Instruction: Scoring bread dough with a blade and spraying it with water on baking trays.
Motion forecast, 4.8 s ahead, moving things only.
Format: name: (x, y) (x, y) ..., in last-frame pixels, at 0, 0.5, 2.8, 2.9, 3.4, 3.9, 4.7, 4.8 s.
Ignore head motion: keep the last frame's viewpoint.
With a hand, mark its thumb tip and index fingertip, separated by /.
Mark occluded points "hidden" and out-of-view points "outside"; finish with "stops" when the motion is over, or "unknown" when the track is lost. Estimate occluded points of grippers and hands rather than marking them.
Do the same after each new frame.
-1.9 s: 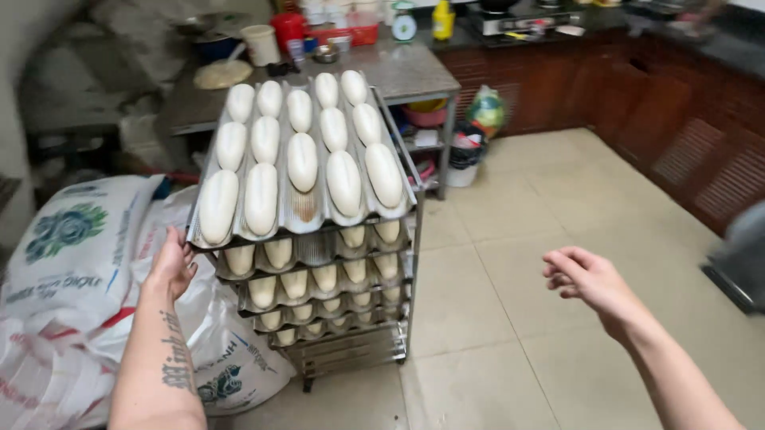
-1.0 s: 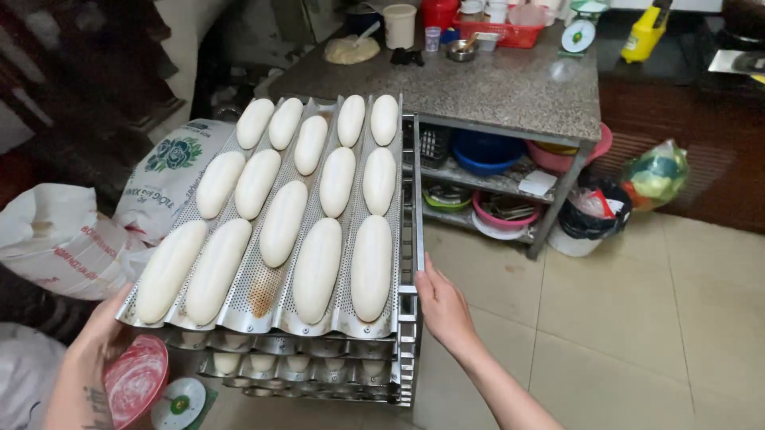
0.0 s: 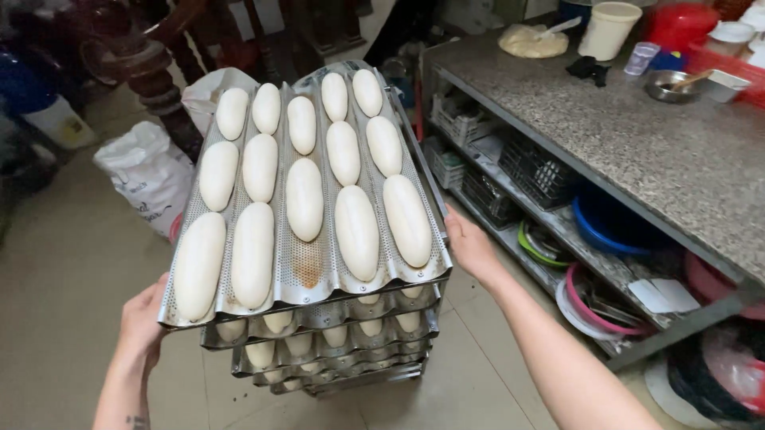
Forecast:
metal wheeled tray rack: (329, 328) (369, 301) hidden hidden hidden hidden hidden hidden
perforated baking tray of dough loaves: (304, 185) (322, 170) outside outside hidden hidden hidden hidden
perforated baking tray of dough loaves: (320, 315) (361, 287) hidden hidden hidden hidden hidden hidden
left hand: (169, 278)/(177, 285) (207, 277)/(218, 288) outside outside outside unknown
right hand: (449, 218)/(445, 208) (454, 178)/(449, 182) unknown

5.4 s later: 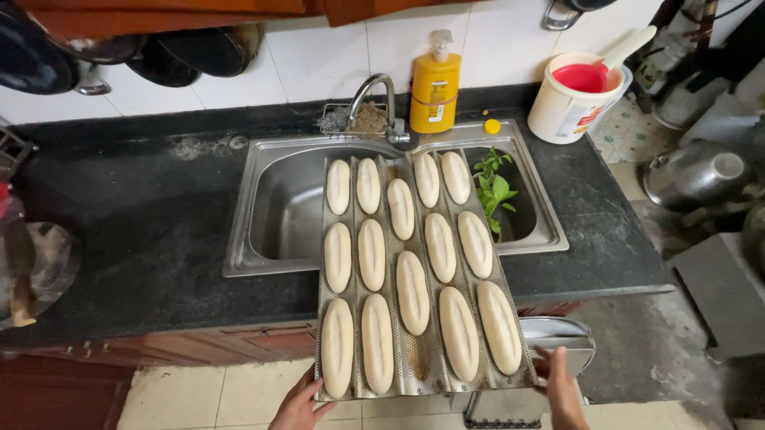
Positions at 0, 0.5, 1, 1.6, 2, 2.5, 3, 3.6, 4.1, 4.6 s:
perforated baking tray of dough loaves: (410, 272) (409, 250) stops
curved chrome faucet spout: (379, 80) (379, 80) (379, 80) (376, 78) (373, 72) (364, 58) hidden hidden hidden hidden
left hand: (318, 380)/(326, 361) (212, 398)/(222, 372) outside (192, 262)/(192, 242) (199, 239)/(197, 224) (162, 271)/(159, 257) outside unknown
right hand: (564, 345)/(535, 347) (435, 253)/(421, 246) (198, 343)/(198, 319) (352, 113)/(360, 113) (341, 84)/(338, 86) (313, 77)/(311, 80) outside unknown

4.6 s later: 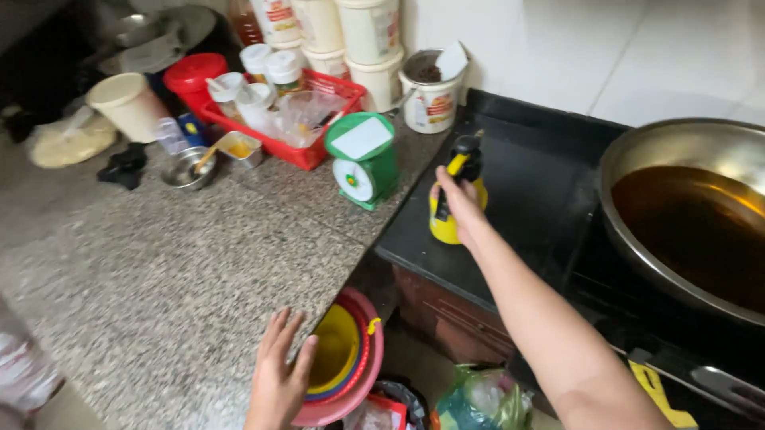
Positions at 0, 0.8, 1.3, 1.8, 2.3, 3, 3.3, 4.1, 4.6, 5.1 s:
yellow pump spray bottle: (457, 201) (578, 408) outside hidden hidden hidden hidden hidden hidden hidden
left hand: (313, 346)/(301, 316) (487, 428)/(492, 383) outside unknown
right hand: (441, 171)/(439, 188) outside unknown

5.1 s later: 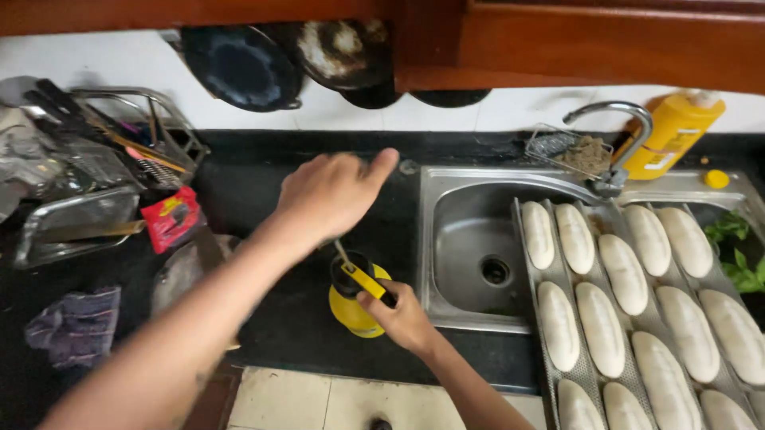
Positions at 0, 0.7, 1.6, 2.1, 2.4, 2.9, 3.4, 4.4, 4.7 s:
yellow pump spray bottle: (361, 296) (364, 303) (367, 309) (641, 393) outside outside outside outside outside
left hand: (398, 165)/(361, 203) (396, 188)/(369, 216) (395, 210)/(383, 203) (399, 251)/(398, 234) (422, 288)/(420, 271) (432, 365)/(427, 347) (436, 397)/(431, 373) outside outside
right hand: (360, 299)/(368, 310) (360, 296)/(370, 310) (370, 310)/(372, 317) outside/(746, 410) outside outside outside outside outside

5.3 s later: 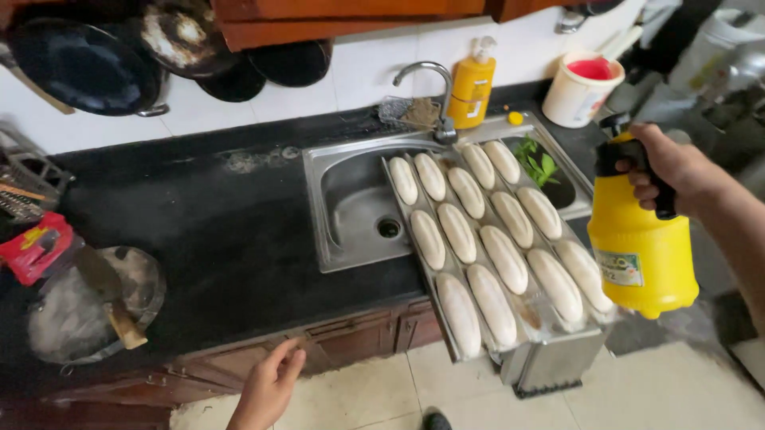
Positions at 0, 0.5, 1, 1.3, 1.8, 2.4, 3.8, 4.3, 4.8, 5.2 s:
perforated baking tray of dough loaves: (494, 242) (494, 242) (494, 242) (494, 242) (494, 242) (494, 242) (600, 296) outside hidden hidden
yellow pump spray bottle: (638, 235) (440, 199) (270, 211) (250, 211) (254, 209) (254, 209) (254, 209) hidden hidden hidden
left hand: (301, 358)/(298, 345) (276, 371)/(271, 360) (201, 386)/(200, 376) (185, 372)/(190, 365) (267, 325)/(268, 312) (408, 312)/(407, 311) unknown
right hand: (633, 126)/(625, 165) (430, 106)/(432, 150) (251, 195)/(253, 199) (217, 193)/(220, 199) (302, 184)/(307, 184) (665, 242)/(643, 251) outside unknown

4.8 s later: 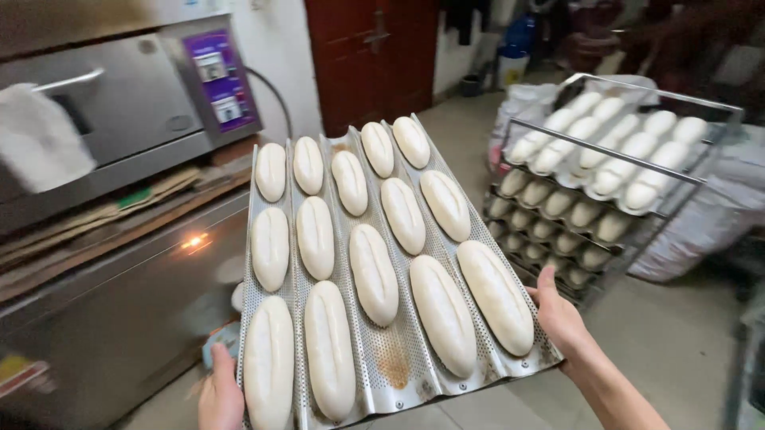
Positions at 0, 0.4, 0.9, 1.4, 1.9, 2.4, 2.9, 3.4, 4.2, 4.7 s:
perforated baking tray of dough loaves: (369, 257) (497, 160) (592, 109) (630, 98) (625, 104) (624, 111) stops
perforated baking tray of dough loaves: (604, 149) (604, 149) (604, 149) (604, 149) (604, 149) (604, 149) (578, 147) (570, 149) (498, 219) (528, 330)
left hand: (215, 350)/(245, 368) (370, 184)/(378, 212) (486, 104)/(481, 135) (528, 92)/(519, 121) (531, 90)/(525, 122) (519, 93)/(521, 114) (509, 148)/(506, 154) (471, 153)/(481, 178) (397, 211)/(404, 241) unknown
right hand: (547, 268)/(512, 298) (657, 205)/(609, 233) (722, 167)/(676, 194) (753, 144)/(709, 173) (741, 142)/(698, 178) (757, 155)/(705, 177) (674, 183)/(663, 212) (668, 242)/(636, 256) (616, 340)/(578, 357) outside

